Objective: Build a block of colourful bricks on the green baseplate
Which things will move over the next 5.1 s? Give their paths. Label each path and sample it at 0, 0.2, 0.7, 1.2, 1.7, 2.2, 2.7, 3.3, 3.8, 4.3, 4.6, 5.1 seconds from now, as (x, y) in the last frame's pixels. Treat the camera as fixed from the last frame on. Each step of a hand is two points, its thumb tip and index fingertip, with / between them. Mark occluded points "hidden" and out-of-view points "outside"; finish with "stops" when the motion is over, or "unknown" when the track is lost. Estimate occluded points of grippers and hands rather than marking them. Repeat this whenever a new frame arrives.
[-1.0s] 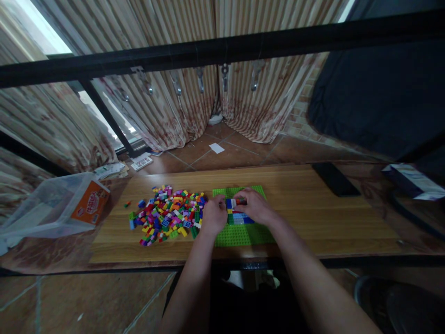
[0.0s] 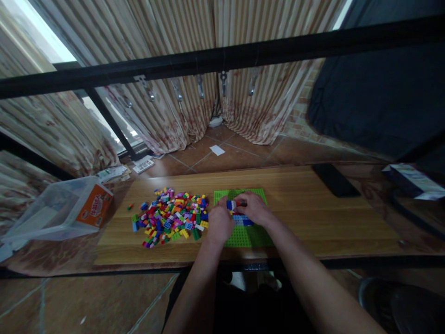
blue brick: hidden hidden (203, 204) (203, 204) (234, 193) (235, 213) (234, 212) (233, 212) (234, 213) (241, 214) stops
left hand: (226, 212)/(227, 197) (225, 210)/(226, 196) (184, 200)/(182, 195) (187, 201)/(185, 196) (207, 202)/(208, 198) (222, 211)/(225, 207) (227, 212)/(227, 205) (227, 212)/(226, 206) (227, 212)/(228, 208) (232, 215)/(235, 210) (234, 214)/(238, 210) (187, 205)/(190, 201)
right hand: (236, 210)/(233, 204) (236, 208)/(235, 197) (220, 218)/(213, 210) (210, 221)/(208, 218) (238, 196)/(236, 194) (239, 216)/(237, 214) (238, 214)/(237, 211) (237, 209)/(237, 210) (236, 210)/(236, 211) (252, 194)/(249, 198) (251, 193)/(249, 196) (241, 196)/(237, 199)

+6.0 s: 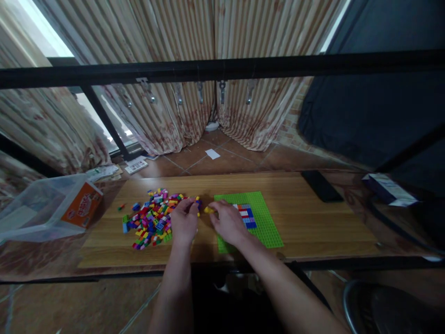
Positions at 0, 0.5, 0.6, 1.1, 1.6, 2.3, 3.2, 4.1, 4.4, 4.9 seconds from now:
yellow brick: (209, 210) (242, 204) stops
left hand: (197, 204)/(198, 200) (225, 211)/(228, 202) (228, 212)/(231, 202) (232, 213)/(240, 205) (233, 217)/(239, 207) (234, 217)/(239, 207) (237, 218)/(233, 200) (199, 203)/(199, 192) (191, 200)/(190, 191) (192, 200)/(191, 192)
right hand: (212, 214)/(208, 208) (246, 206)/(241, 205) (245, 207)/(239, 205) (245, 206)/(238, 207) (244, 207)/(238, 207) (244, 200)/(240, 199) (246, 203)/(245, 203) (190, 231)/(188, 220) (187, 234)/(186, 232) (194, 230)/(191, 233)

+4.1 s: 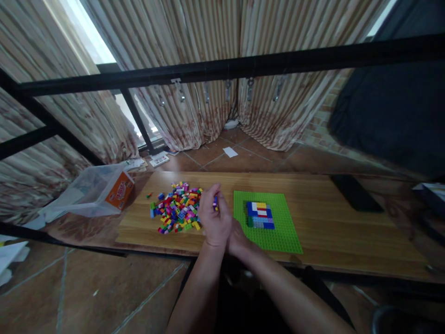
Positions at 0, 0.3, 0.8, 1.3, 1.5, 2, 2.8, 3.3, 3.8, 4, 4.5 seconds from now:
left hand: (220, 196)/(221, 186) (213, 193)/(212, 185) (214, 193)/(213, 185) (240, 204)/(242, 198) (246, 209)/(247, 201) (249, 213)/(251, 203) (255, 216)/(251, 203) (255, 215)/(247, 199) (252, 210)/(243, 198) (254, 209)/(244, 199) (256, 211)/(246, 203)
right hand: (209, 222)/(208, 212) (206, 225)/(204, 223) (212, 222)/(209, 224) (270, 206)/(266, 204) (268, 211)/(266, 209) (260, 206)/(260, 207) (259, 212)/(259, 210) (257, 212)/(259, 211) (264, 201)/(268, 200) (259, 205)/(264, 201) (259, 206)/(263, 205)

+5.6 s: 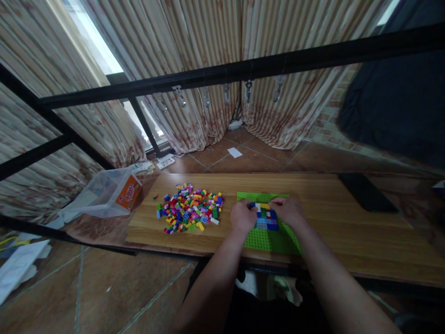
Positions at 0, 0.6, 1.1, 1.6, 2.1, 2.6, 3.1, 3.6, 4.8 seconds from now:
long dark green brick: (216, 212) (216, 212) (216, 212) (218, 211) (220, 210) (265, 193) (274, 204) stops
left hand: (254, 209)/(254, 206) (250, 208)/(252, 205) (202, 209)/(206, 205) (200, 206)/(202, 202) (203, 205)/(204, 202) (239, 210)/(239, 202) (248, 215)/(246, 204) (249, 216)/(247, 206) (249, 218)/(250, 209)
right hand: (271, 203)/(268, 205) (270, 202)/(269, 205) (240, 207)/(236, 208) (210, 219)/(210, 218) (226, 218)/(222, 218) (266, 196)/(263, 189) (273, 208)/(270, 200) (274, 206)/(268, 201) (271, 206)/(268, 204)

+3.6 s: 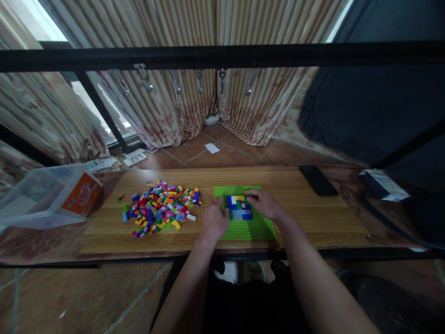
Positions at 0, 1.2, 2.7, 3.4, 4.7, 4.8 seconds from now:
left hand: (225, 210)/(224, 200) (226, 211)/(226, 203) (158, 222)/(156, 219) (160, 215)/(155, 218) (185, 210)/(183, 213) (185, 209)/(183, 211)
right hand: (248, 199)/(243, 194) (245, 199)/(243, 197) (244, 193)/(244, 193) (247, 192)/(246, 191) (240, 194)/(238, 194) (243, 193)/(241, 192)

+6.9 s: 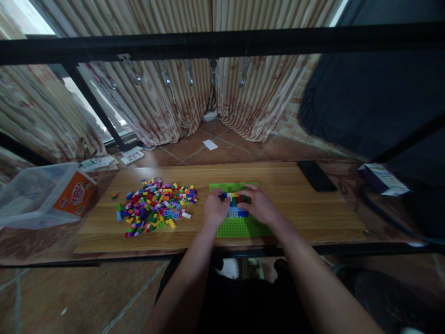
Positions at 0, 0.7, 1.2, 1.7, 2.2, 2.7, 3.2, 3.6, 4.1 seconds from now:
left hand: (227, 199)/(223, 191) (227, 199)/(224, 192) (229, 199)/(224, 192) (231, 201)/(224, 192) (230, 200)/(225, 192) (234, 197)/(224, 191) (235, 197)/(226, 192) (234, 198)/(227, 193) (238, 203)/(229, 195)
right hand: (240, 205)/(236, 195) (241, 203)/(237, 199) (241, 202)/(238, 202) (242, 200)/(238, 203) (245, 195)/(243, 190) (243, 198)/(242, 192) stops

